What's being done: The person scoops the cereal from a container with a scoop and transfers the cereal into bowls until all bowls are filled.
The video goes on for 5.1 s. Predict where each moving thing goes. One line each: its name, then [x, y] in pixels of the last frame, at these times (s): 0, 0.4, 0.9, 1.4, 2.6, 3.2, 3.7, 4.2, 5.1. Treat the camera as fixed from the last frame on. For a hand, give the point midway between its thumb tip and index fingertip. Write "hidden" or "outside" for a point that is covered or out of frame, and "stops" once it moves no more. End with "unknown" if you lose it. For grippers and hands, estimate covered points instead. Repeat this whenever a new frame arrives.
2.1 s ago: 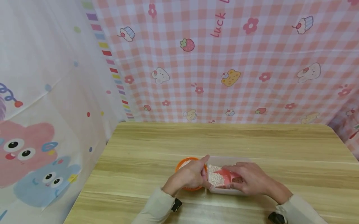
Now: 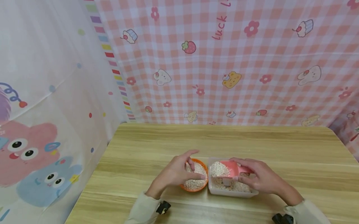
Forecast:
pink plastic scoop: [228, 169] [230, 168] [228, 166] [222, 163] [205, 162] [200, 167] [199, 167] [197, 162] [219, 160]
left hand: [201, 161] [191, 159] [186, 165] [188, 169] stops
right hand: [228, 165] [230, 165] [229, 162] [222, 159] [204, 160] [198, 163] [195, 164] [195, 159] [217, 159]

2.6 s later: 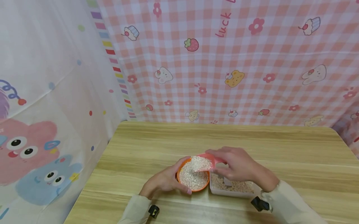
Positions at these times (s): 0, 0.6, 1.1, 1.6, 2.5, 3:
pink plastic scoop: [207, 162] [202, 167] [200, 167] [198, 162] [221, 160] [228, 171]
right hand: [206, 159] [199, 163] [197, 164] [197, 158] [219, 159] [227, 168]

